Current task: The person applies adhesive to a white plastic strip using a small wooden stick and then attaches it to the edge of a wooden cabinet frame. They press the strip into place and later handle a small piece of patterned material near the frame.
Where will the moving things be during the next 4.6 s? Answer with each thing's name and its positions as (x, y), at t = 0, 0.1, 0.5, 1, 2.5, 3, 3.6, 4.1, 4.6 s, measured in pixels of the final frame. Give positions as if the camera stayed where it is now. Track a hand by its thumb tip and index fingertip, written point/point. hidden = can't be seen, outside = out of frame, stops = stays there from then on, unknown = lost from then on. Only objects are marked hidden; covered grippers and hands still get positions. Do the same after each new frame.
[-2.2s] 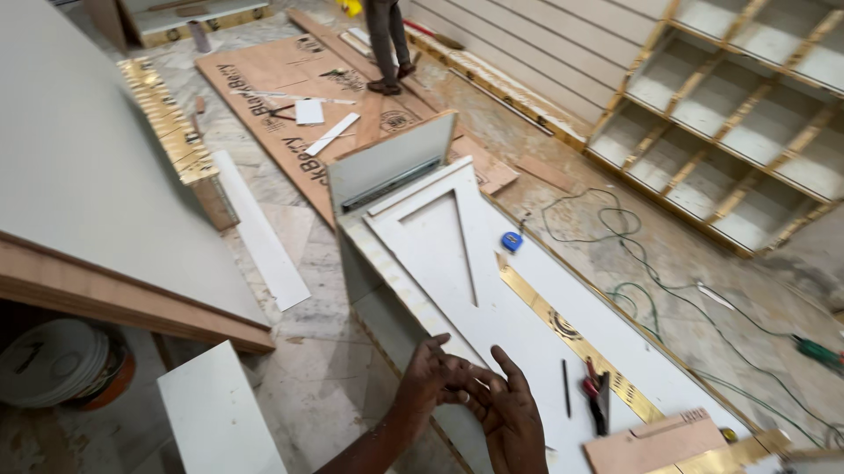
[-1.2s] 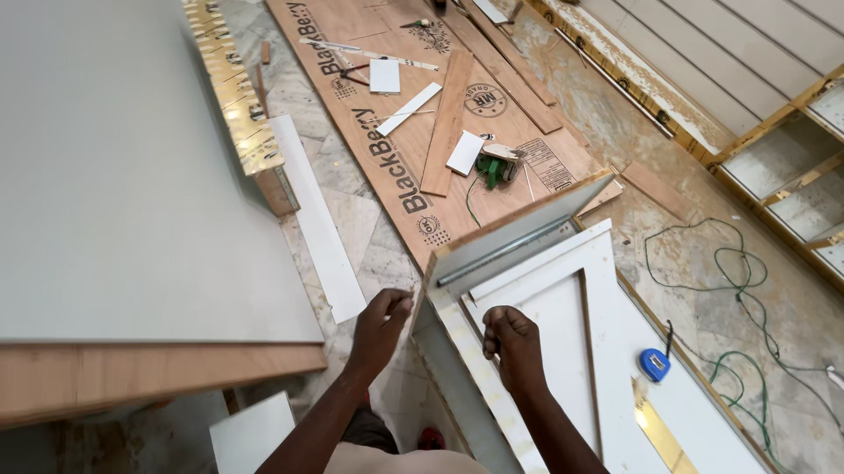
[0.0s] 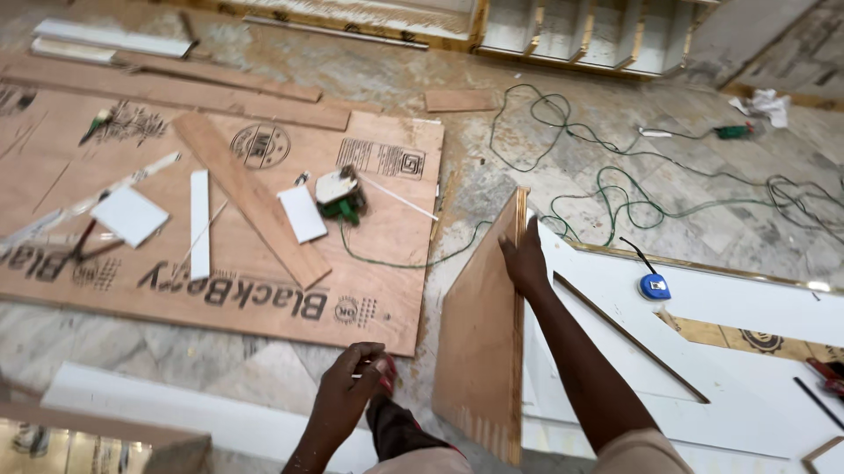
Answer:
small thin wooden stick: (359, 377) (360, 363) (395, 314) (460, 341) hidden hidden hidden outside outside
left hand: (379, 365)/(378, 351) (382, 351)/(382, 335) (416, 312)/(420, 300) (478, 357)/(488, 350) outside outside outside outside outside
right hand: (501, 236)/(538, 215) (503, 261)/(537, 238) (497, 325)/(536, 299) (497, 456)/(534, 433) outside outside outside outside outside

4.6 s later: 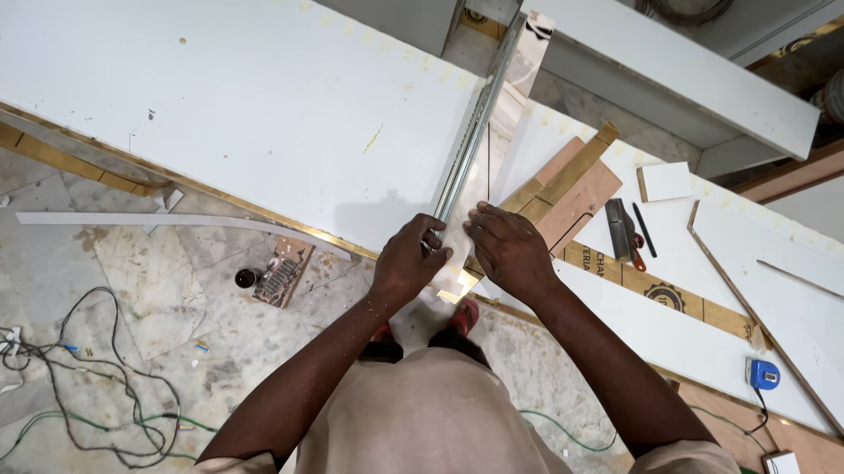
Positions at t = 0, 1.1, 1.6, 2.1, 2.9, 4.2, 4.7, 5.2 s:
marble-patterned laminate strip: (498, 147) (566, 100) outside outside (403, 181) (372, 211) (369, 194) (370, 192)
left hand: (450, 254)/(438, 230) (422, 288)/(420, 249) (368, 278)/(337, 232) (409, 192)/(387, 153) (392, 270)/(360, 227) (382, 282)/(349, 238) (376, 275)/(345, 228) (376, 264)/(349, 219)
right hand: (479, 244)/(469, 224) (444, 235)/(453, 182) (412, 130)/(418, 94) (405, 141)/(392, 127) (383, 229)/(374, 200) (371, 224)/(364, 204) (368, 218)/(360, 203) (370, 212)/(361, 198)

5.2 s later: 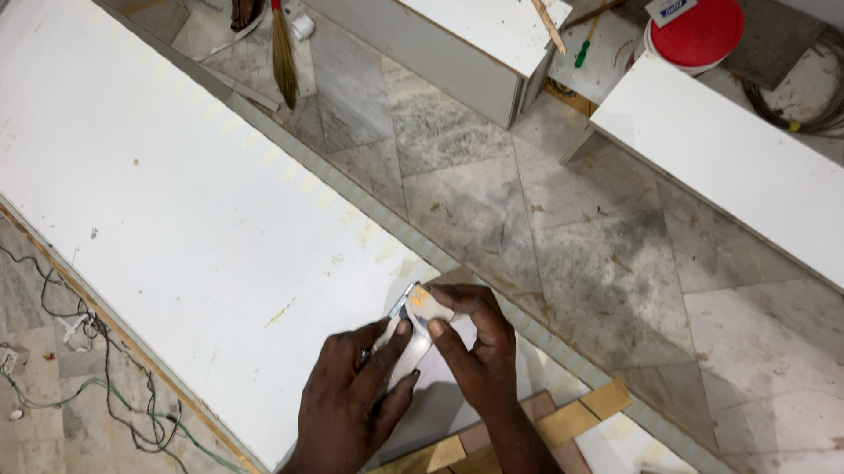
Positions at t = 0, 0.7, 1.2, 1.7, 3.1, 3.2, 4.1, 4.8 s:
marble-patterned laminate strip: (413, 353) (475, 265) (482, 273) (481, 252) (488, 251) (489, 250) (493, 263) (500, 264)
left hand: (411, 380)/(405, 322) (476, 279)/(472, 234) (351, 348)/(356, 319) (364, 403)/(326, 348) (388, 373)/(371, 336) (388, 371)/(374, 337) (368, 410)/(349, 337) (371, 415)/(373, 344)
right hand: (436, 321)/(437, 297) (497, 224)/(509, 209) (617, 151)/(632, 138) (633, 141)/(640, 116) (631, 145)/(640, 126) (631, 145)/(639, 128) (654, 144)/(664, 120) (644, 145)/(654, 125)

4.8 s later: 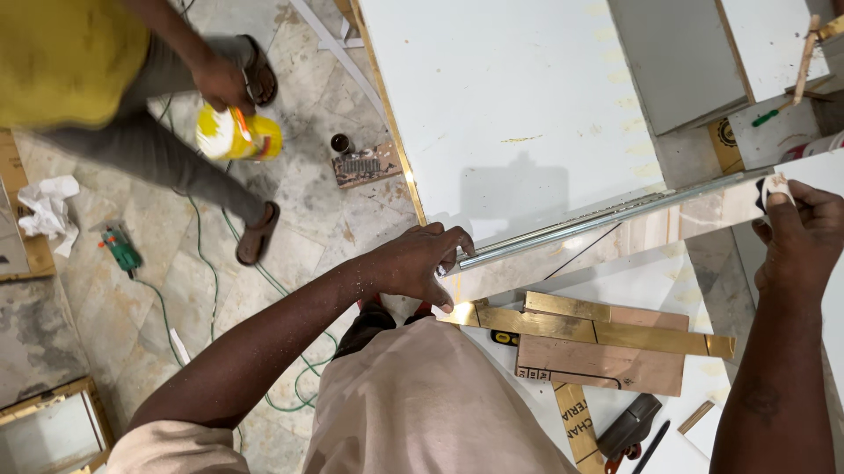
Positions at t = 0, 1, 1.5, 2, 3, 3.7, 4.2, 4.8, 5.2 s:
marble-patterned laminate strip: (616, 241) (750, 282) (750, 282) (750, 282) (750, 282) outside outside outside outside
left hand: (444, 314)/(468, 256) (616, 362)/(641, 269) (586, 447)/(630, 366) (570, 384)/(601, 363) (607, 382)/(652, 367) (642, 378)/(677, 380) (694, 390)/(699, 373) (737, 363)/(743, 349) (774, 376)/(778, 353)
right hand: (772, 205)/(789, 193) (648, 353)/(660, 321) (641, 400)/(640, 377) (648, 467)/(645, 422) (620, 431)/(647, 441) (627, 424)/(652, 424) (642, 429)/(659, 424) (661, 342)/(671, 338) (682, 347)/(693, 341)

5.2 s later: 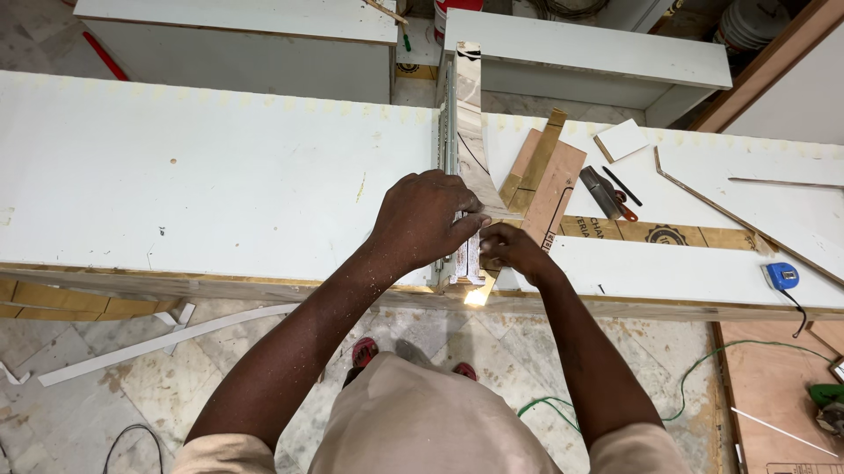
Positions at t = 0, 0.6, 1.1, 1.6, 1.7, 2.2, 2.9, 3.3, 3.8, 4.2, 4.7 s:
marble-patterned laminate strip: (471, 142) (476, 151) (476, 150) (478, 148) (476, 145) (469, 148) (470, 152) (470, 156) (467, 159) (469, 165) (482, 168)
left hand: (481, 221)/(469, 213) (488, 251)/(478, 223) (490, 255)/(481, 224) (491, 256)/(485, 225) (492, 256)/(486, 227) (488, 258)/(478, 228) (486, 264)/(477, 234) (485, 265)/(477, 236) (481, 275)/(478, 235) (474, 297)/(471, 251) (483, 299)/(472, 272)
right hand: (488, 249)/(485, 239) (474, 329)/(488, 282) (466, 317)/(480, 281) (475, 312)/(481, 281) (480, 315)/(483, 280) (508, 302)/(500, 271) (503, 315)/(501, 285) (508, 296)/(507, 275) (517, 306)/(512, 290) (513, 290)/(521, 263) (507, 296)/(516, 266)

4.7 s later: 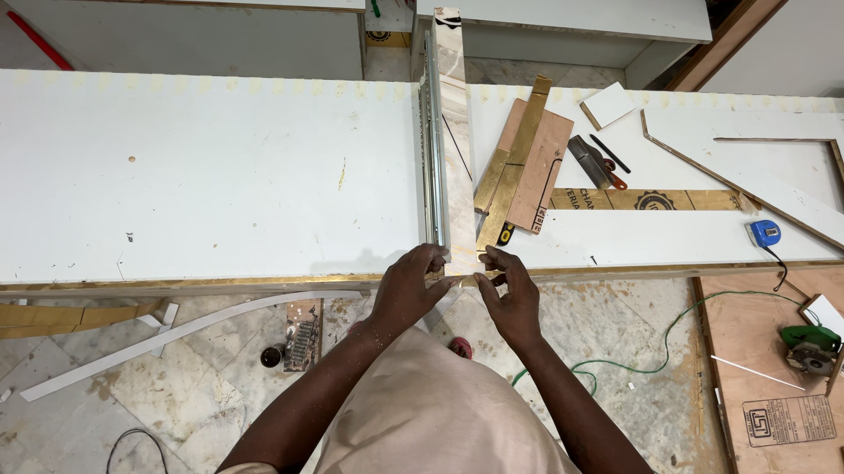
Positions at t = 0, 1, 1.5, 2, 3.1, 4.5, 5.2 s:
marble-patterned laminate strip: (456, 140) (457, 136) (448, 139) (461, 160) (464, 206) (532, 284) (525, 281)
left hand: (453, 283)/(442, 254) (448, 269)/(444, 264) (441, 272)/(437, 268) (430, 263)/(420, 242) (453, 221)/(432, 198) (508, 199)/(494, 164) (505, 205)/(506, 161)
right hand: (477, 278)/(488, 248) (475, 276)/(483, 250) (469, 280)/(477, 254) (502, 278)/(511, 254) (456, 260)/(475, 222) (521, 357)/(546, 316) (517, 364)/(542, 322)

